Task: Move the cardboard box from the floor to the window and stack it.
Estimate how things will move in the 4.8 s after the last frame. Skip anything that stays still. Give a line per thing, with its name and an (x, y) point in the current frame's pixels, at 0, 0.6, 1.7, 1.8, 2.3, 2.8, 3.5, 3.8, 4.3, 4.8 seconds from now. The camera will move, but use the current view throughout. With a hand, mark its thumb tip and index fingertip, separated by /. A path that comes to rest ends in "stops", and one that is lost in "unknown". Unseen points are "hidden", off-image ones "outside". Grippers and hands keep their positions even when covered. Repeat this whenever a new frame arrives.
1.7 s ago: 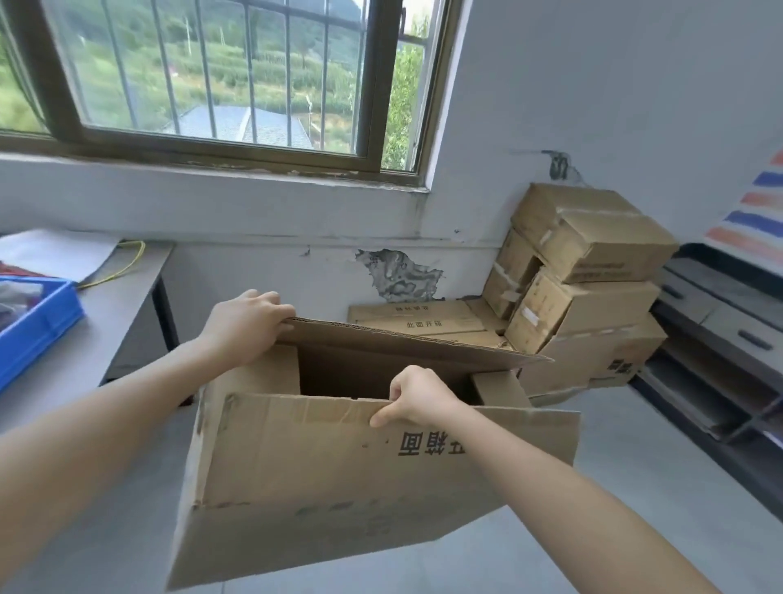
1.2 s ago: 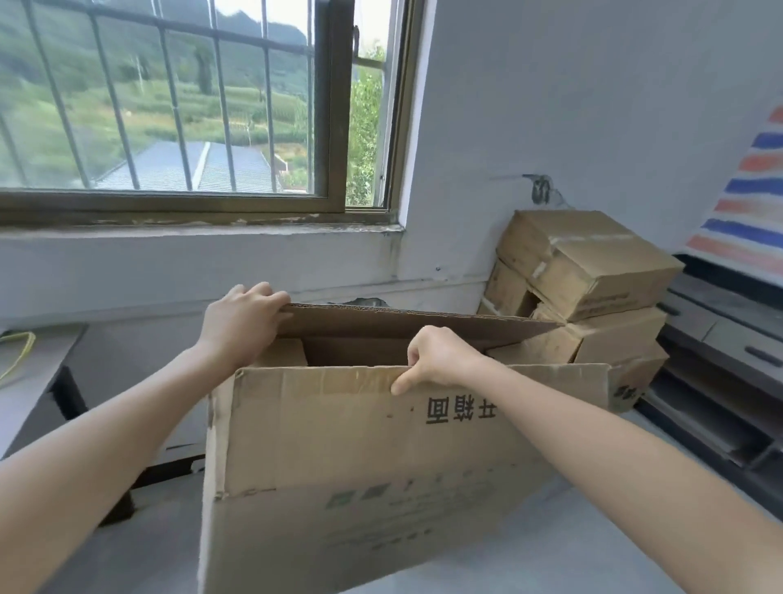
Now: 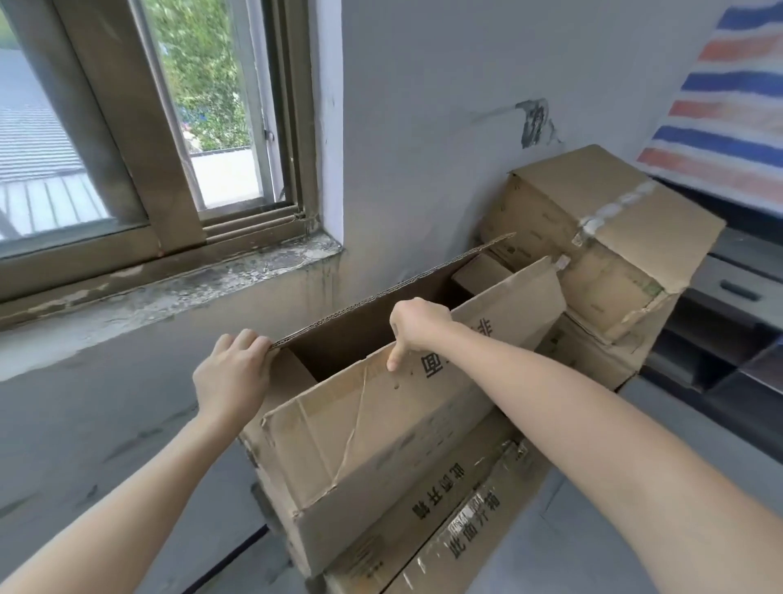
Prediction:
flat printed cardboard box with white label: (404, 404) (385, 384) (370, 373) (367, 376) (386, 372) (527, 410) hidden hidden hidden hidden
left hand: (264, 355)/(258, 366) (274, 350)/(275, 347) (288, 390)/(263, 365) (285, 391)/(262, 370) (416, 395)/(405, 380) outside outside outside outside unknown
right hand: (378, 368)/(399, 343) (381, 338)/(370, 311) (425, 430)/(449, 396) (439, 460)/(465, 429) (554, 512)/(573, 492) outside outside outside outside unknown

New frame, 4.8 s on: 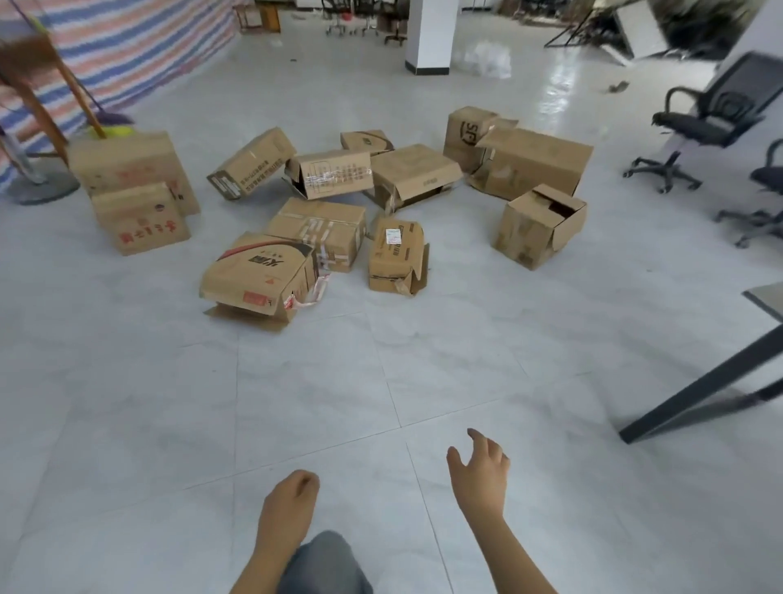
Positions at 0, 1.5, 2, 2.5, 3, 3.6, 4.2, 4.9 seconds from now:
left hand: (312, 478)/(321, 492) (449, 186)/(451, 191) (435, 143)/(439, 142) (452, 138)/(455, 139) (454, 132)/(457, 126) (426, 128)/(429, 129) (403, 186)/(394, 188) (401, 194)/(395, 196)
right hand: (454, 446)/(471, 427) (494, 191)/(501, 192) (486, 154)/(490, 158) (492, 145)/(493, 150) (487, 125)/(487, 131) (462, 121)/(462, 127) (434, 187)/(433, 191) (427, 196)/(429, 202)

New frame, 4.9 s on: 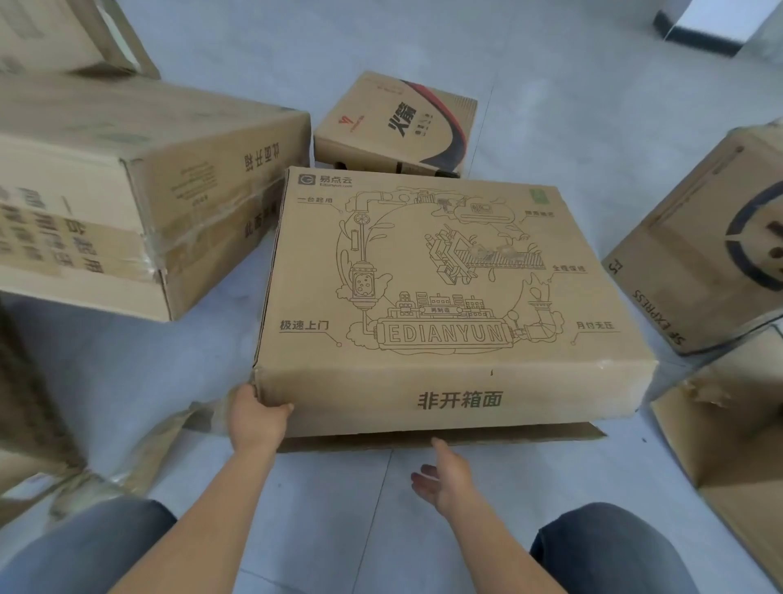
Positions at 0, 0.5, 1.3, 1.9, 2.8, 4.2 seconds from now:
flat printed cardboard box with loose tape: (440, 306) (442, 307) (451, 304) (487, 281) (450, 260) hidden
left hand: (291, 405)/(266, 396) (283, 407)/(261, 401) (302, 392)/(272, 386) (302, 181)/(259, 151) (328, 124)/(324, 129) unknown
right hand: (430, 440)/(432, 451) (446, 436)/(442, 445) (440, 453)/(442, 447) (644, 333)/(660, 340) (609, 151)/(593, 150) unknown

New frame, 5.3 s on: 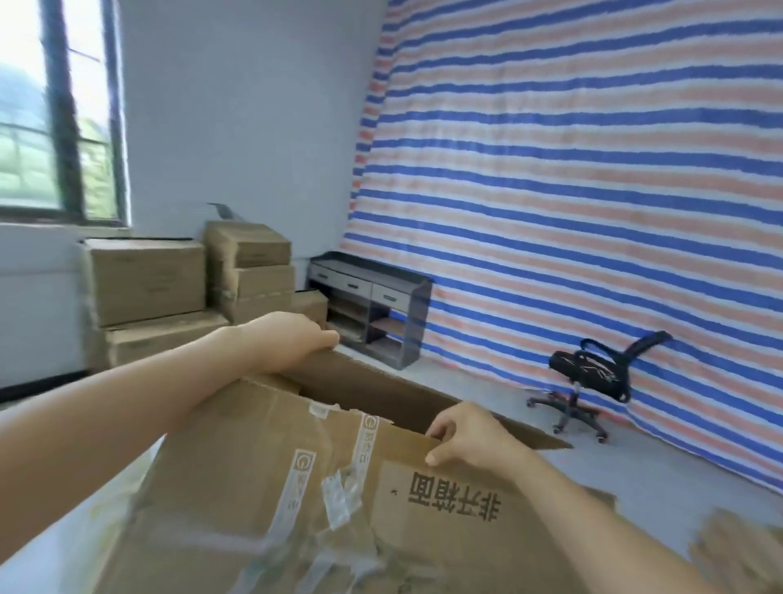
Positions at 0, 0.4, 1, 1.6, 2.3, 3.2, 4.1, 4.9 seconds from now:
flat printed cardboard box with loose tape: (349, 490) (236, 462) (254, 384) (210, 355) (162, 317) (170, 269) (163, 272) (165, 278)
left hand: (311, 351)/(334, 343) (181, 342)/(202, 344) (177, 301)/(195, 299) (156, 281)/(171, 283) (111, 257)/(121, 260) (120, 225)/(128, 222) (114, 236)/(122, 236) (128, 255)/(118, 259)
right hand: (418, 455)/(415, 445) (292, 415)/(292, 407) (283, 341)/(282, 337) (235, 321)/(237, 314) (188, 285)/(189, 279) (176, 248)/(177, 245) (167, 243)/(167, 241) (163, 253)/(169, 256)

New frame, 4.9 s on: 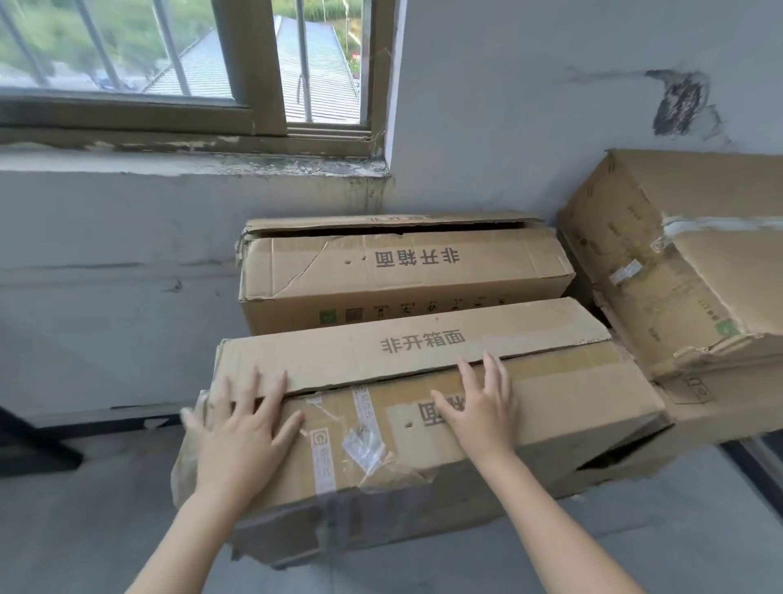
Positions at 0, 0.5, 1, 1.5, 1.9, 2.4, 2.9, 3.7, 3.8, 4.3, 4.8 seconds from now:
flat printed cardboard box with loose tape: (422, 416) (435, 404) (411, 403) (398, 407) (385, 397) (389, 399) (395, 405) (458, 405) (458, 405) (458, 405) hidden
left hand: (303, 407)/(286, 380) (319, 363)/(293, 330) (299, 374)/(273, 344) (303, 402)/(283, 368) (275, 366)/(253, 341) (286, 375)/(274, 357) (326, 398)/(318, 394) (553, 585)/outside outside outside outside
right hand: (434, 388)/(455, 364) (467, 356)/(476, 338) (479, 361)/(476, 381) (499, 398)/(525, 395) (477, 381)/(530, 399) (492, 390)/(542, 410) (507, 414)/(528, 426) outside outside outside unknown

